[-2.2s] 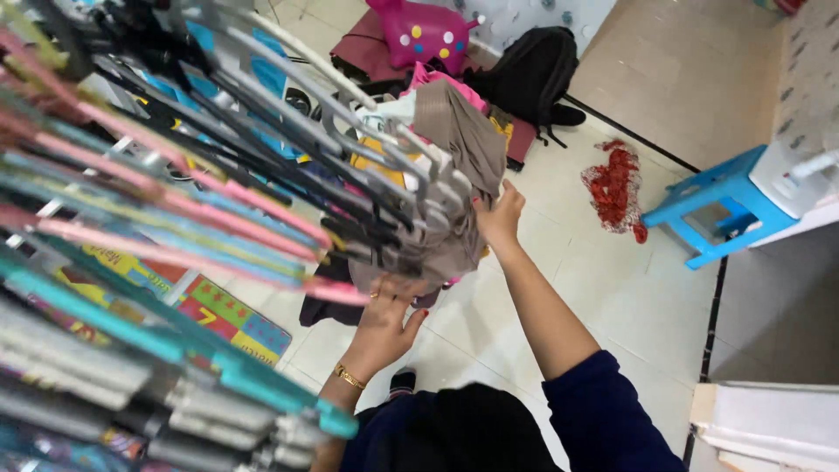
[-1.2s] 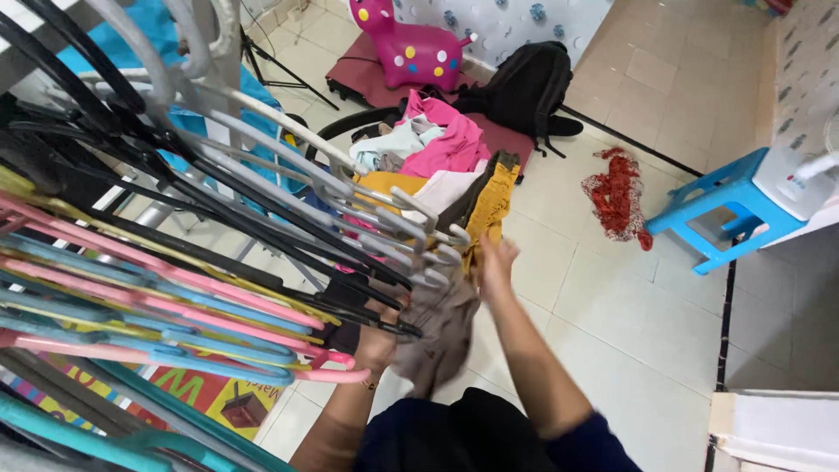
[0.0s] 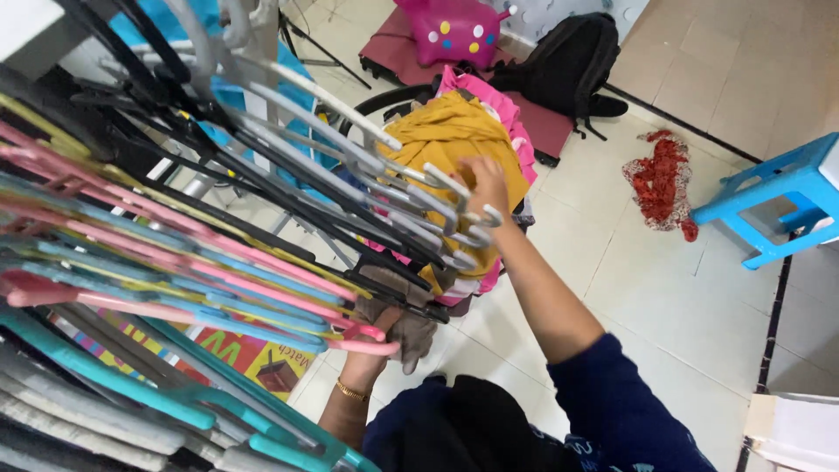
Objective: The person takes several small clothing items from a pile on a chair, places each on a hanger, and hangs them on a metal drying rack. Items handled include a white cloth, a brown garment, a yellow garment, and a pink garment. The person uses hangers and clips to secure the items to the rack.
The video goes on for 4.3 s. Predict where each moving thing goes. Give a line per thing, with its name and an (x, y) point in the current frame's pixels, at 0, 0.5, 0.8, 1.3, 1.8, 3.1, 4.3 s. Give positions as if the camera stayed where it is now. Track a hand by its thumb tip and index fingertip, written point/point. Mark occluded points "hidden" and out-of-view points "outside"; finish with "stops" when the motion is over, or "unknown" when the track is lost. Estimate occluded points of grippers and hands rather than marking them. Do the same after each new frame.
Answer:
brown garment: (400, 315) (427, 294) (454, 317) (445, 377) outside outside outside
yellow pants with olive trim: (456, 164) (456, 181) stops
left hand: (408, 311)/(421, 323) (445, 316)/(448, 329) (471, 361)/(461, 335) (360, 394)/(359, 397) outside outside outside
right hand: (448, 179)/(456, 160) (445, 315)/(440, 289) (480, 307)/(475, 269) (512, 353)/(513, 316) (456, 432)/(456, 417) outside outside

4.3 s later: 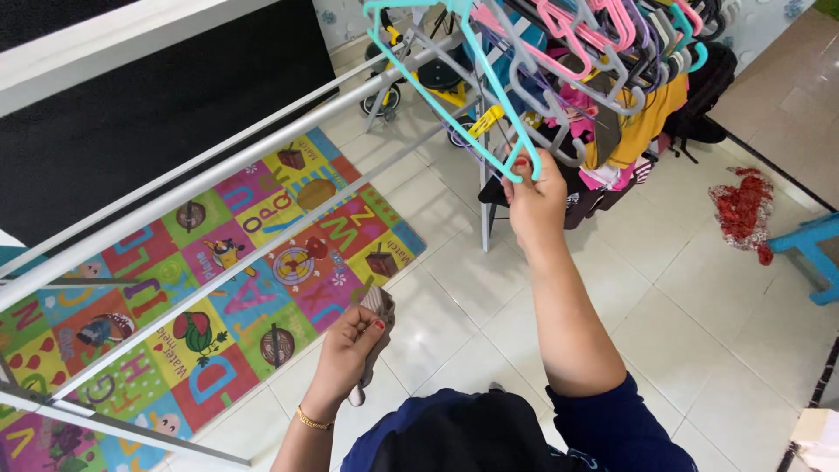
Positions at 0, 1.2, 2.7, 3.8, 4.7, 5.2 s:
brown garment: (375, 328) (386, 372) (386, 393) (418, 372) (380, 382) (399, 355)
mint green plastic hanger: (459, 79) (470, 72) (473, 100) (459, 100) (458, 138) (381, 246)
left hand: (380, 321)/(379, 331) (389, 362)/(380, 369) (390, 350)/(380, 362) (420, 356)/(411, 337) (391, 365)/(397, 345) (402, 348)/(406, 332)
right hand: (519, 161)/(511, 152) (476, 99)/(493, 66) (489, 62)/(480, 60) (486, 75)/(475, 90) (493, 160)/(489, 165) (408, 341)/(421, 338)

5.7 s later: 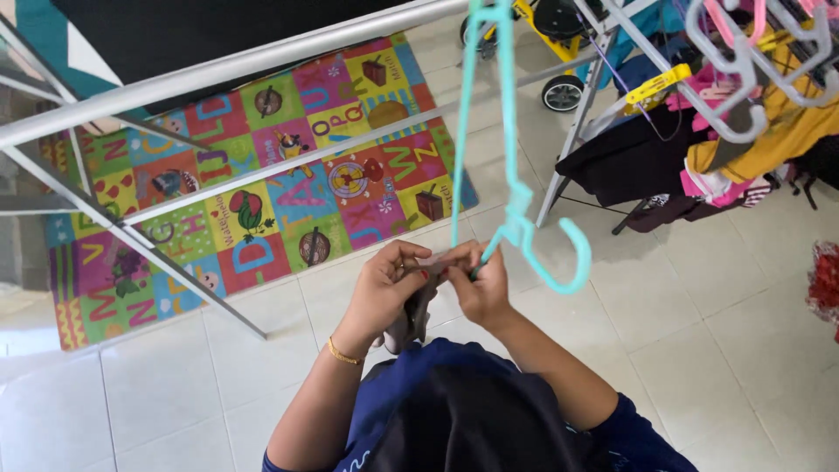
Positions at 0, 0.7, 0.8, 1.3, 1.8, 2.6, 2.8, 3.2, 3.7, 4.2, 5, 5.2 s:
brown garment: (419, 299) (455, 268) (457, 273) (436, 273) (399, 271) (371, 288) (361, 297) (374, 290) (375, 277) (395, 275) (427, 280) (432, 277)
mint green plastic hanger: (496, 164) (469, 164) (464, 159) (573, 140) (538, 151) (462, 183) (376, 198) (365, 215) (399, 236) (425, 247) (452, 264) (455, 265)
left hand: (430, 278)/(434, 254) (464, 301)/(468, 298) (470, 296)/(467, 297) (447, 255)/(444, 260) (384, 252)/(389, 251) (365, 270)/(365, 261) (330, 273)/(328, 264) (300, 276)/(302, 274) (268, 274)/(292, 268) (304, 248)/(314, 257) (351, 261)/(353, 252) (357, 267)/(360, 260)
right hand: (445, 266)/(468, 264) (471, 272)/(488, 269) (465, 277)/(483, 273) (537, 230)/(517, 230) (491, 245)/(476, 252) (419, 278)/(407, 285) (410, 286)/(401, 292) (428, 264)/(419, 260) (449, 259)/(448, 254) (469, 268)/(471, 268) (481, 275)/(491, 277) (475, 273)/(485, 275)

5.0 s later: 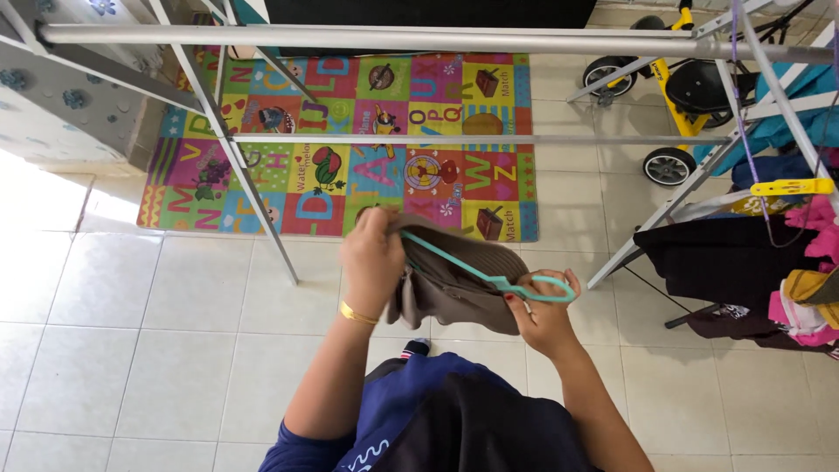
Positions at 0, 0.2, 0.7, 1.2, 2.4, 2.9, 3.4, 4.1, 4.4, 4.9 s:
brown garment: (452, 278) (458, 278) (422, 268) (459, 261) (443, 242) (483, 283) (437, 223) (426, 150) (340, 58) outside
mint green plastic hanger: (482, 273) (485, 274) (508, 266) (513, 244) (477, 238) (500, 229) (498, 143) outside outside outside
left hand: (392, 231)/(396, 223) (394, 239)/(399, 232) (460, 289)/(469, 289) (436, 250)/(421, 238) (386, 241)/(385, 244) (371, 251)/(370, 241) (427, 319)/(404, 276) (295, 222)/(309, 200) (185, 31)/(178, 22) outside
right hand: (506, 296)/(515, 302) (501, 292)/(510, 297) (495, 276)/(498, 278) (500, 262)/(514, 269) (542, 280)/(571, 244) (572, 284)/(567, 282) (581, 235)/(581, 247) (581, 124)/(559, 125) outside/(493, 34) outside

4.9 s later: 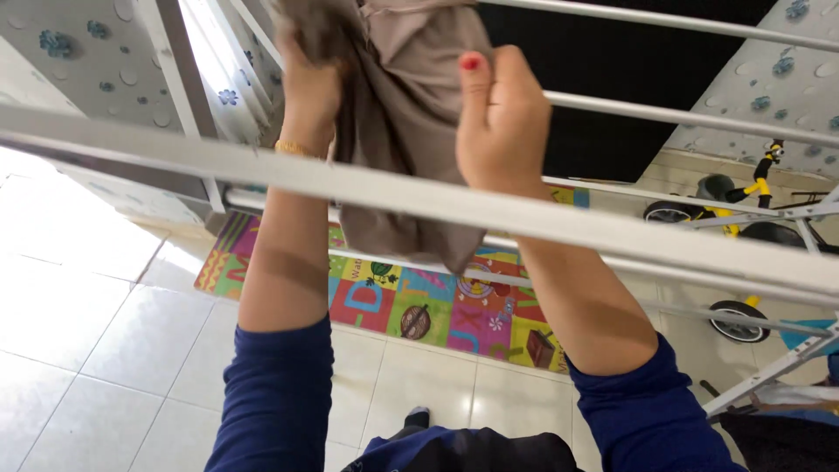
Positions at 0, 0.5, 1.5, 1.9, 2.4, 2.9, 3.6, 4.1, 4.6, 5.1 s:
brown garment: (400, 125) (348, 108) (312, 183) stops
mint green plastic hanger: (377, 67) outside hidden hidden hidden hidden hidden hidden hidden hidden
left hand: (343, 67)/(306, 19) (360, 172)/(345, 157) (492, 351)/(495, 348) outside/(600, 463) outside outside outside outside outside outside
right hand: (476, 61)/(484, 91) (362, 24)/(387, 55) (570, 386)/(597, 383) outside outside outside outside outside outside outside

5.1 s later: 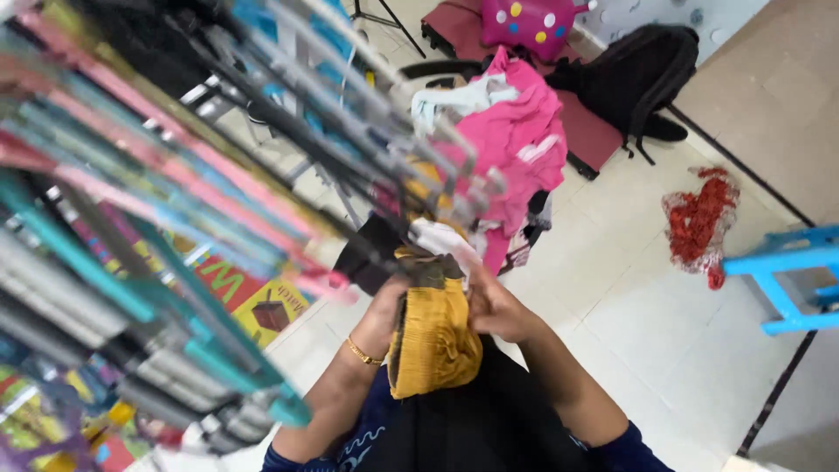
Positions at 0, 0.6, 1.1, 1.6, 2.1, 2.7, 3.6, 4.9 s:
yellow pants with olive trim: (430, 328) (432, 349) (387, 416) (374, 414) (186, 434) outside outside outside
left hand: (422, 268)/(429, 250) (397, 410)/(408, 337) (308, 450)/(303, 406) outside outside outside outside outside
right hand: (469, 325)/(466, 255) (443, 316)/(465, 326) (437, 411)/(444, 396) (411, 393)/(423, 386) (281, 419)/(287, 421) (161, 462)/(156, 447) outside outside

